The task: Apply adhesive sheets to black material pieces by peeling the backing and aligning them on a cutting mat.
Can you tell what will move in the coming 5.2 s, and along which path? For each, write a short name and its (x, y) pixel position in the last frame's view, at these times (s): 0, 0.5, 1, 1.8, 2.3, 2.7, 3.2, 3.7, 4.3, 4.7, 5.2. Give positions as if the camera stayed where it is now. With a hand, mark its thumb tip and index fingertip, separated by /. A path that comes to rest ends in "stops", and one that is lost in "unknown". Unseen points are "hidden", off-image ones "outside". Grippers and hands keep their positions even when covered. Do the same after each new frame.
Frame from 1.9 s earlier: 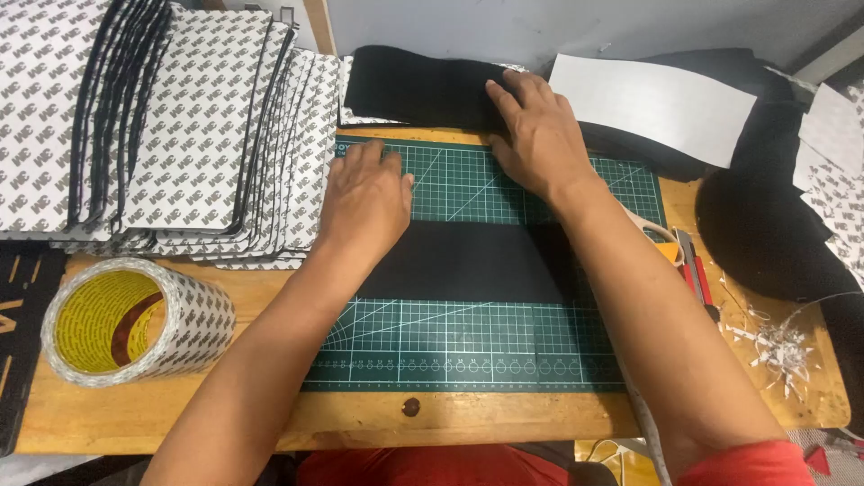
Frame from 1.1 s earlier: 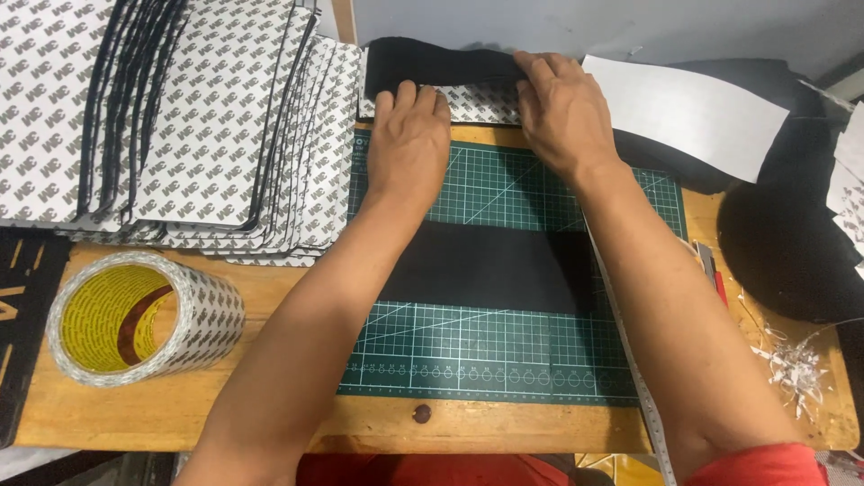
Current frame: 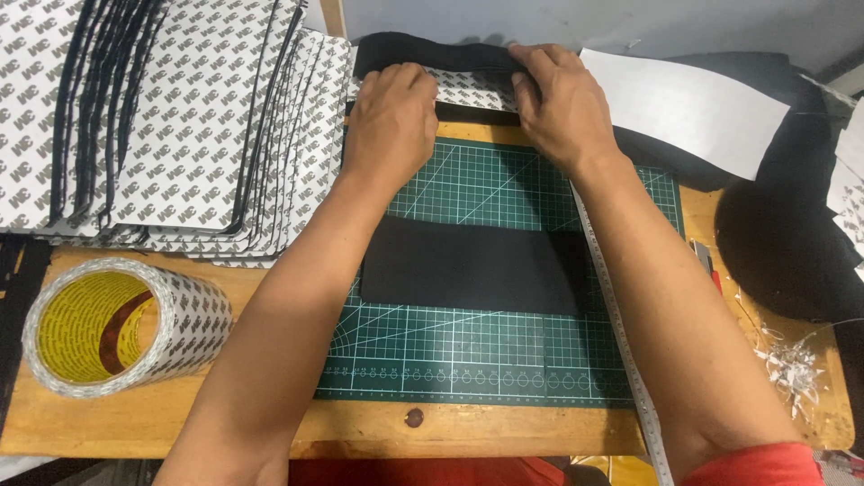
stack of white 3M adhesive sheets: (466, 90) (466, 79) (463, 70) (471, 79) (499, 45) (523, 38) (481, 102) (479, 97) (474, 98) (481, 90) (481, 90)
bunch of curved black material pieces: (448, 55) (455, 55) (461, 48) (394, 40) stops
left hand: (424, 103)/(429, 102) (426, 82)/(431, 90) (413, 71)/(427, 80) (428, 62)/(438, 59) (405, 7)/(434, 23) (415, 5)/(433, 36) (422, 140)/(446, 119) (413, 138)/(442, 123) (417, 133)/(443, 117) (439, 123)/(441, 122) (451, 117)/(444, 116)
right hand: (519, 77)/(513, 45) (520, 76)/(514, 45) (533, 57)/(524, 36) (577, 23)/(536, 44) (574, 68)/(542, 69) (654, 8)/(582, 53) (572, 107)/(590, 77) (565, 87)/(593, 56) (577, 76)/(597, 43) (583, 82)/(589, 51) (584, 74)/(594, 47)

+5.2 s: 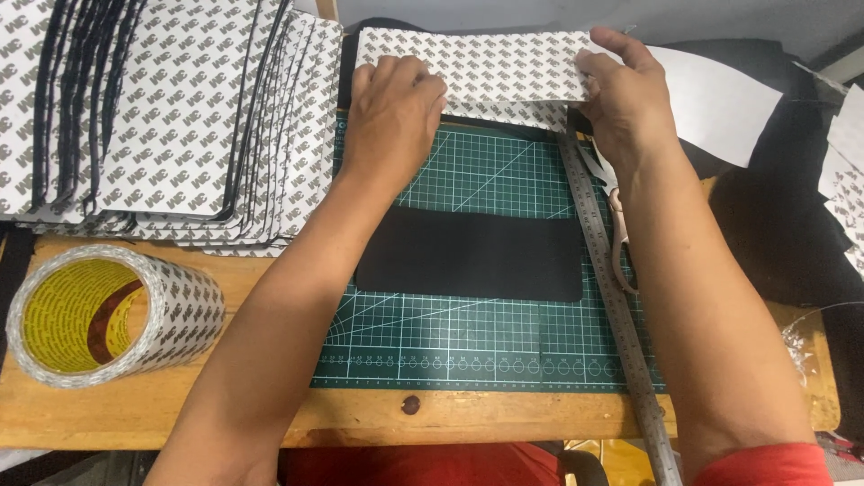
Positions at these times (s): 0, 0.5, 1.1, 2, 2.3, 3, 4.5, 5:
white 3M adhesive sheet: (474, 66) (479, 54) (514, 123) (491, 266) (491, 264) (489, 259) (491, 247) (529, 201)
long steel ruler: (616, 306) (616, 306) (616, 306) (608, 283) (615, 294) (608, 239) (642, 290) (642, 290)
left hand: (445, 103)/(438, 101) (434, 74)/(441, 71) (460, 120)/(453, 131) (456, 319)/(434, 224) (445, 318)/(425, 222) (441, 311)/(428, 206) (437, 296)/(417, 193) (450, 285)/(414, 184)
right hand: (579, 59)/(590, 32) (583, 65)/(600, 38) (628, 150)/(627, 122) (603, 340)/(618, 288) (624, 349)/(627, 302) (583, 250)/(621, 189) (587, 237)/(612, 182) (639, 229)/(658, 218)

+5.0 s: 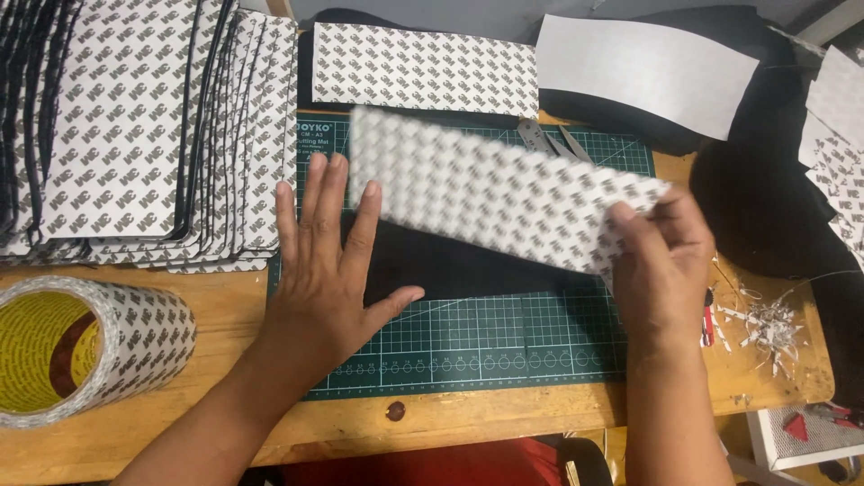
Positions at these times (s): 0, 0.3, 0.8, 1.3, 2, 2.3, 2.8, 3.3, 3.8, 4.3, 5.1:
white 3M adhesive sheet: (502, 193) (565, 116) (468, 138) (471, 129) (473, 122) (476, 118) (476, 116) (477, 116) (477, 115) (478, 115) (470, 115)
left hand: (426, 287)/(375, 186) (450, 301)/(446, 227) (420, 239)/(428, 224) (423, 237)/(431, 222) (433, 249)/(438, 224) (439, 257)/(442, 232) (435, 253)/(446, 231) (431, 245)/(445, 231) (432, 246)/(443, 232) (431, 241)/(444, 232) (434, 248)/(447, 239)
right hand: (616, 215)/(635, 202) (630, 205)/(648, 199) (448, 262)/(435, 217) (449, 257)/(440, 211) (453, 257)/(445, 215) (452, 255)/(450, 215) (455, 254)/(451, 216) (454, 254)/(451, 217) (454, 255)/(450, 217) (454, 255)/(452, 219) (452, 256)/(452, 226)

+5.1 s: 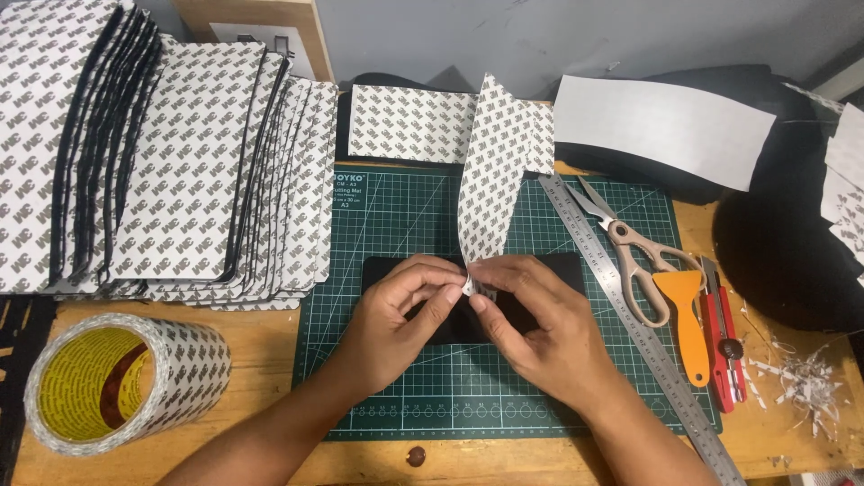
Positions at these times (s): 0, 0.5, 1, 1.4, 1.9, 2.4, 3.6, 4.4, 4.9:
white 3M adhesive sheet: (491, 175) (488, 177) (486, 177) (484, 177) (481, 191) (449, 155) (492, 171) (505, 179) (494, 204)
left hand: (456, 296)/(468, 288) (458, 297)/(470, 289) (461, 300)/(468, 294) (459, 300)/(467, 298) (441, 282)/(448, 248) (419, 277)/(431, 237) (428, 284)/(436, 235) (438, 293)/(443, 229) (421, 271)/(428, 247)
right hand: (473, 305)/(473, 276) (470, 303)/(469, 279) (472, 299)/(468, 283) (468, 304)/(465, 282) (470, 311)/(474, 288) (483, 327)/(489, 290) (531, 273)/(565, 219) (528, 260)/(539, 235) (491, 274)/(502, 253)

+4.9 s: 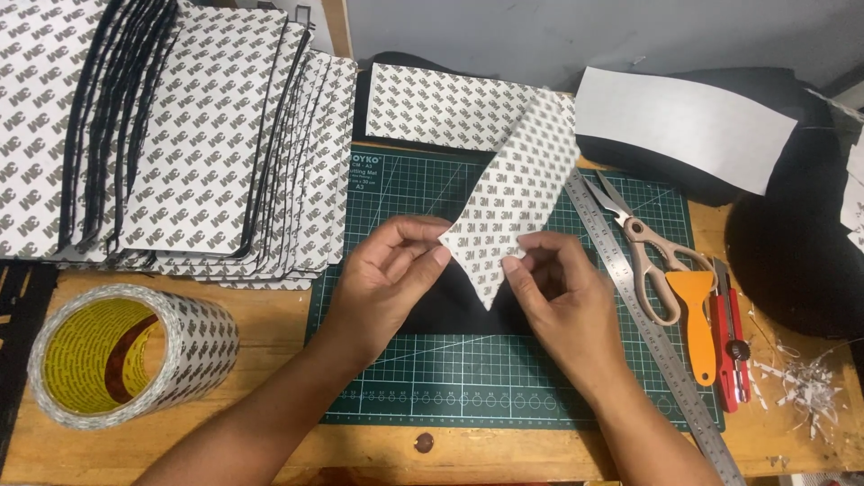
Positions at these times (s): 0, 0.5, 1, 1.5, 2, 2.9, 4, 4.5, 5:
white 3M adhesive sheet: (520, 192) (542, 192) (545, 191) (551, 188) (547, 185) (541, 186) (534, 187) stops
left hand: (443, 256)/(450, 232) (473, 287)/(480, 274) (477, 288)/(490, 276) (484, 295)/(495, 279) (486, 294)/(496, 280) (483, 289)/(489, 284) stops
right hand: (510, 264)/(522, 243) (492, 293)/(503, 273) (495, 287)/(501, 272) (495, 291)/(505, 279) (498, 289)/(503, 281) (497, 287)/(496, 279) (489, 294)/(496, 281) (492, 291)/(496, 282) (500, 287)/(494, 278)

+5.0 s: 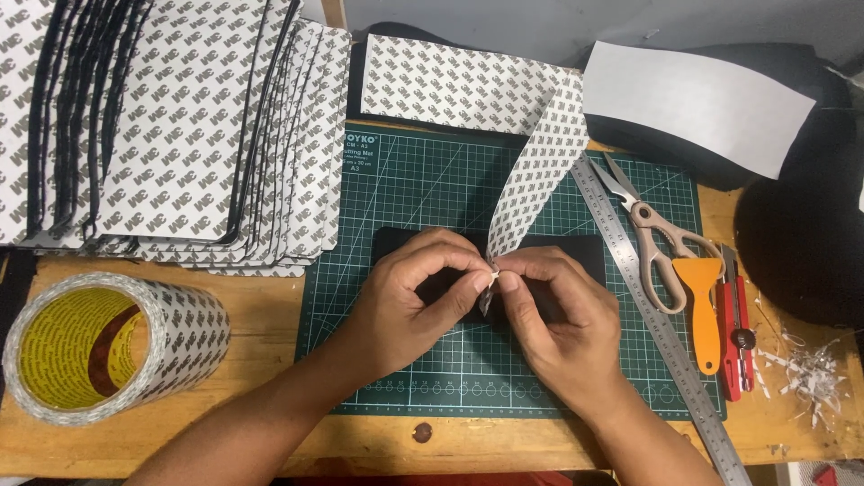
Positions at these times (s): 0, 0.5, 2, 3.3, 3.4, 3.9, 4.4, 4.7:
right hand: (504, 277)/(497, 267) (505, 279)/(499, 269) (506, 286)/(504, 284) (497, 284)/(504, 276) stops

